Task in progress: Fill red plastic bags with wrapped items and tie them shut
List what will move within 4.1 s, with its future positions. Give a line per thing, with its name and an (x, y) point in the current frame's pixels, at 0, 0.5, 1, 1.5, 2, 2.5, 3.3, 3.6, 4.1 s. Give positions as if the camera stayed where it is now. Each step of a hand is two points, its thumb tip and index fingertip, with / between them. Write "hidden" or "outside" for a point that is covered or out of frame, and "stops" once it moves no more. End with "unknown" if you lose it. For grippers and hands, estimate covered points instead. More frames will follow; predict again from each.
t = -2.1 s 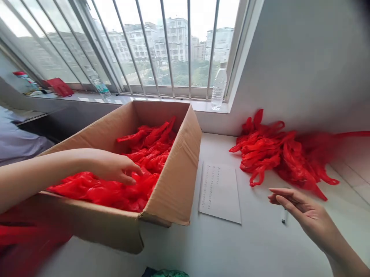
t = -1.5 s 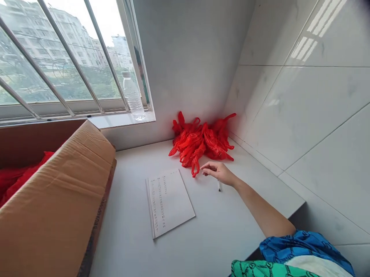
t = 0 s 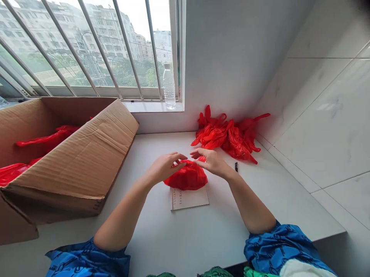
red plastic bag: (186, 176) (186, 175) (186, 162) (185, 167) (185, 168) (190, 178) (189, 180) (193, 176) (191, 174)
left hand: (186, 161)/(188, 160) (180, 162)/(183, 165) (179, 162)/(181, 156) (172, 153)/(176, 143) (156, 148)/(155, 147) (190, 178)/(189, 178) (179, 175)/(177, 179) (179, 169)/(188, 164) (177, 169)/(180, 170)
right hand: (194, 161)/(190, 156) (193, 164)/(191, 164) (197, 166)/(196, 164) (203, 155)/(205, 151) (213, 147)/(214, 139) (198, 191)/(192, 168) (198, 176)/(196, 176) (198, 162)/(202, 168) unknown

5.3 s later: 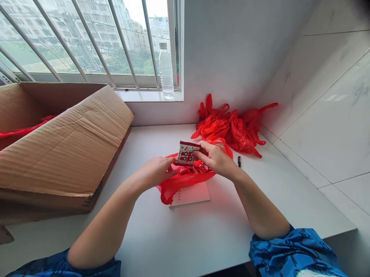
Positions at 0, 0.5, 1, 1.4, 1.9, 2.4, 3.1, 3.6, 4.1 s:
red and white snack packet: (187, 153) (197, 167) (198, 165) (204, 167) (198, 168) (197, 162) (191, 163) (192, 166) hidden
left hand: (177, 171)/(176, 171) (167, 188)/(165, 186) (182, 172)/(182, 171) (193, 174)/(195, 163) (185, 170)/(181, 169) (186, 163)/(186, 155) unknown
right hand: (196, 152)/(192, 153) (206, 164)/(207, 169) (208, 160)/(206, 165) (220, 161)/(215, 165) (211, 170)/(206, 169) (200, 159)/(202, 161) (204, 169)/(199, 165) (204, 160)/(193, 162) unknown

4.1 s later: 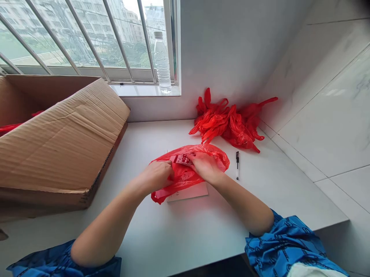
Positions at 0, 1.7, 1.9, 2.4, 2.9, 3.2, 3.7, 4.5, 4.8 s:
red plastic bag: (187, 172) (190, 168) (190, 167) (188, 153) (172, 140) (186, 152) (187, 157) (184, 163) (182, 161)
red and white snack packet: hidden (187, 161) (187, 161) (190, 151) hidden hidden hidden hidden hidden

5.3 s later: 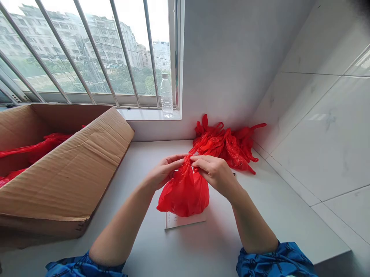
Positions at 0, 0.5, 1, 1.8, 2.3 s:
red plastic bag: (184, 192) (179, 181) (175, 179) (173, 190) (166, 191)
left hand: (185, 162)/(189, 157) (166, 149)/(166, 145) (168, 161)/(168, 151) (176, 188)/(176, 175) unknown
right hand: (197, 168)/(191, 172) (218, 187)/(214, 188) (187, 180)/(186, 162) (177, 194)/(177, 176) (176, 198)/(176, 177)

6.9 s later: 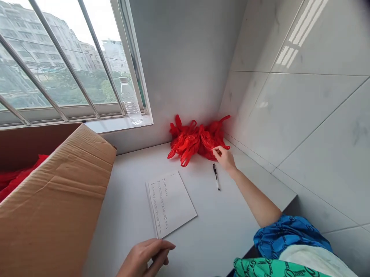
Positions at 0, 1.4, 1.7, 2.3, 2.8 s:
red plastic bag: (210, 145) (168, 193) (174, 196) (163, 199) (166, 199)
left hand: (167, 253)/(176, 251) (135, 194)/(137, 190) (157, 194)/(162, 193) (143, 200)/(147, 199) (140, 212)/(145, 224)
right hand: (213, 151)/(213, 153) (189, 186)/(187, 177) (185, 182)/(186, 185) (172, 199)/(170, 195) (177, 203)/(178, 188)

